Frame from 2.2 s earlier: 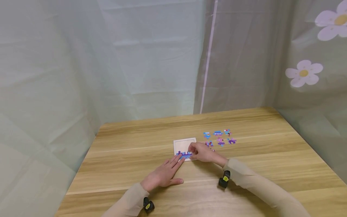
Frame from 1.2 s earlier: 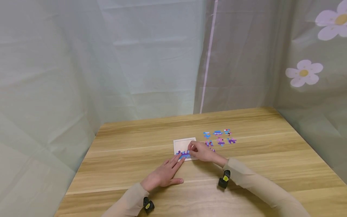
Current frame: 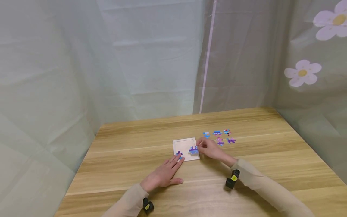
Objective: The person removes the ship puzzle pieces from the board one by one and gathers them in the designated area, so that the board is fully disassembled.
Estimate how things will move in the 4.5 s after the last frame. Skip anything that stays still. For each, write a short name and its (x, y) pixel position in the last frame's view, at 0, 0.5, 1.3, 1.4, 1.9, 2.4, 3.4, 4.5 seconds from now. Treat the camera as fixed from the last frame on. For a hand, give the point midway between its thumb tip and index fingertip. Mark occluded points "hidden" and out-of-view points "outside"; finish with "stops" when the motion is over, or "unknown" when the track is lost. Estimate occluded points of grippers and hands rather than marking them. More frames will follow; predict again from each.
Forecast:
purple and blue ship hull puzzle piece: (194, 150) (199, 149) (204, 148) (204, 148) (208, 149) (212, 149) (219, 148) (223, 151)
right hand: (191, 148) (197, 147) (202, 145) (202, 146) (205, 147) (209, 146) (216, 146) (220, 150)

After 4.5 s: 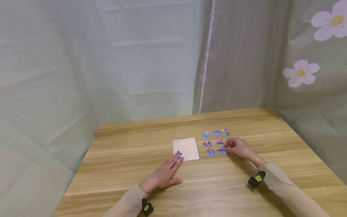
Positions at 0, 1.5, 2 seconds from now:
right hand: (220, 150) (204, 147) (194, 150)

